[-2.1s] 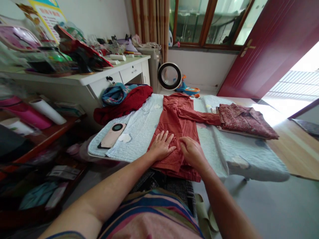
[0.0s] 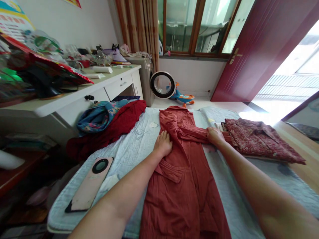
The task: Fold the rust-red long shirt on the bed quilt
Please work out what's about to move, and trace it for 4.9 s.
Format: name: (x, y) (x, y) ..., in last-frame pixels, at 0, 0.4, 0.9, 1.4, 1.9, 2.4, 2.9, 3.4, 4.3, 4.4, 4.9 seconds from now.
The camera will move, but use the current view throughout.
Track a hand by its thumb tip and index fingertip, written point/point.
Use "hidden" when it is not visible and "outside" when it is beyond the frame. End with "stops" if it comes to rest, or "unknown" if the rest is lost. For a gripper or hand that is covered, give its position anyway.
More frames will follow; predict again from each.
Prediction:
rust-red long shirt: (182, 154) (181, 153) (182, 151) (180, 151) (183, 151) (179, 148) (177, 145) (176, 145) (177, 144) (178, 144) (180, 144)
left hand: (171, 141)/(168, 133) (171, 142)/(168, 132) (174, 141)/(165, 130) (174, 141)/(167, 131) (176, 142)/(170, 133) (174, 139)/(170, 133) (164, 124)/(163, 125) (161, 123)/(162, 124) (169, 127)/(167, 121) (170, 126)/(167, 121) (171, 122)/(169, 120)
right hand: (208, 132)/(206, 132) (207, 130)/(207, 131) (225, 119)/(224, 118) unknown

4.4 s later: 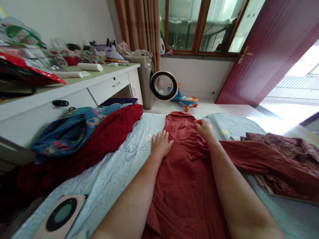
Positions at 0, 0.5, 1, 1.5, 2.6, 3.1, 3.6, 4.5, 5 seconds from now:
rust-red long shirt: (183, 165) (185, 165) (184, 162) (185, 162) (184, 171) (187, 175) (186, 174) (186, 167) (186, 170)
left hand: (172, 141)/(169, 133) (174, 134)/(171, 132) (174, 126)/(172, 121) (168, 124)/(172, 122) (190, 135)/(184, 127) (196, 141)/(190, 133) (198, 148)/(190, 134) (193, 137)/(188, 127) unknown
right hand: (197, 125)/(195, 123) (204, 138)/(203, 140) (209, 138)/(207, 139) (206, 138)/(205, 140) (261, 147)/(267, 142) (284, 151)/(283, 152) (307, 185)/(307, 182) (198, 133)/(200, 133) (217, 144)/(217, 146)

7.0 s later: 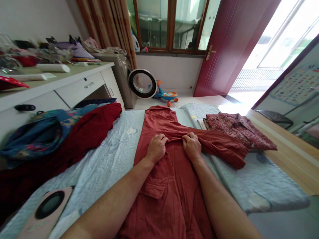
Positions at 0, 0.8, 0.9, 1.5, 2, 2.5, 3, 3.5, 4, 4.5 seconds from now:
rust-red long shirt: (168, 153) (166, 160) (166, 161) (166, 163) (165, 164) (166, 167) stops
left hand: (163, 144)/(168, 142) (176, 141)/(177, 142) (175, 142)/(177, 141) (179, 144)/(182, 142) (176, 143)/(180, 143) (180, 148)/(182, 148) (184, 149)/(183, 149) (181, 150)/(183, 150) (185, 152)/(187, 150) (182, 152)/(184, 154)
right hand: (183, 138)/(181, 139) (181, 145)/(181, 145) (183, 146)/(182, 144) (190, 143)/(188, 141) (220, 148)/(221, 147) (230, 158)/(238, 159) (245, 149)/(251, 148) (210, 158)/(211, 158) (208, 155)/(206, 156) (209, 158)/(207, 158)

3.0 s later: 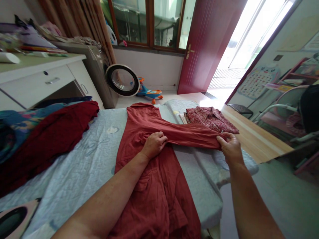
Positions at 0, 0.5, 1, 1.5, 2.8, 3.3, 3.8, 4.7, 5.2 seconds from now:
rust-red long shirt: (150, 161) (150, 161) (150, 161) (151, 162) (146, 148) (144, 147) (144, 147) (145, 148) (147, 148)
left hand: (167, 142)/(166, 142) (164, 143)/(165, 143) (168, 144)/(169, 142) (165, 145)/(167, 146) (169, 150)/(169, 150) (169, 148)/(169, 149) (168, 149)/(168, 149) (171, 150)/(174, 150) (181, 153)/(181, 153)
right hand: (216, 135)/(220, 134) (189, 146)/(189, 146) (188, 144)/(186, 145) (188, 147)/(187, 147) (173, 128)/(174, 127) unknown

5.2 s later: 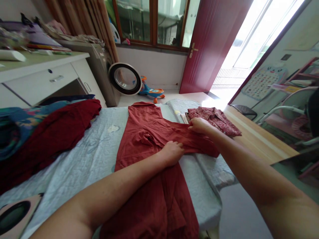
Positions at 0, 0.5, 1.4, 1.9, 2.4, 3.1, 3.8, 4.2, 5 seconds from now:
left hand: (182, 153)/(181, 154) (191, 157)/(190, 158) (196, 160)/(196, 159) (199, 160)/(197, 160) (199, 162)/(198, 162) (197, 165)/(196, 164) stops
right hand: (189, 128)/(190, 127) (193, 125)/(194, 125) (198, 127)/(198, 128) (199, 129)/(200, 128) (198, 127)/(200, 126) (191, 129)/(190, 129) (194, 131)/(196, 132) (199, 128)/(200, 130) (205, 130)/(206, 131)

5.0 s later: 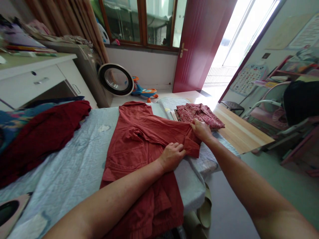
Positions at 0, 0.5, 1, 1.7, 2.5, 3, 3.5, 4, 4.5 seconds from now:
left hand: (184, 155)/(183, 155) (189, 156)/(187, 156) (179, 149)/(182, 150) (179, 148)/(181, 147) (183, 143)/(186, 141) (188, 143)/(190, 143) (194, 154)/(194, 154) (195, 159)/(195, 158) (195, 159)/(194, 158)
right hand: (191, 124)/(192, 125) (194, 133)/(195, 136) (196, 132)/(198, 136) (197, 131)/(200, 134) (196, 137)/(192, 140) (202, 135)/(200, 136) (202, 131)/(203, 136) (203, 137)/(208, 139) (205, 137)/(205, 137)

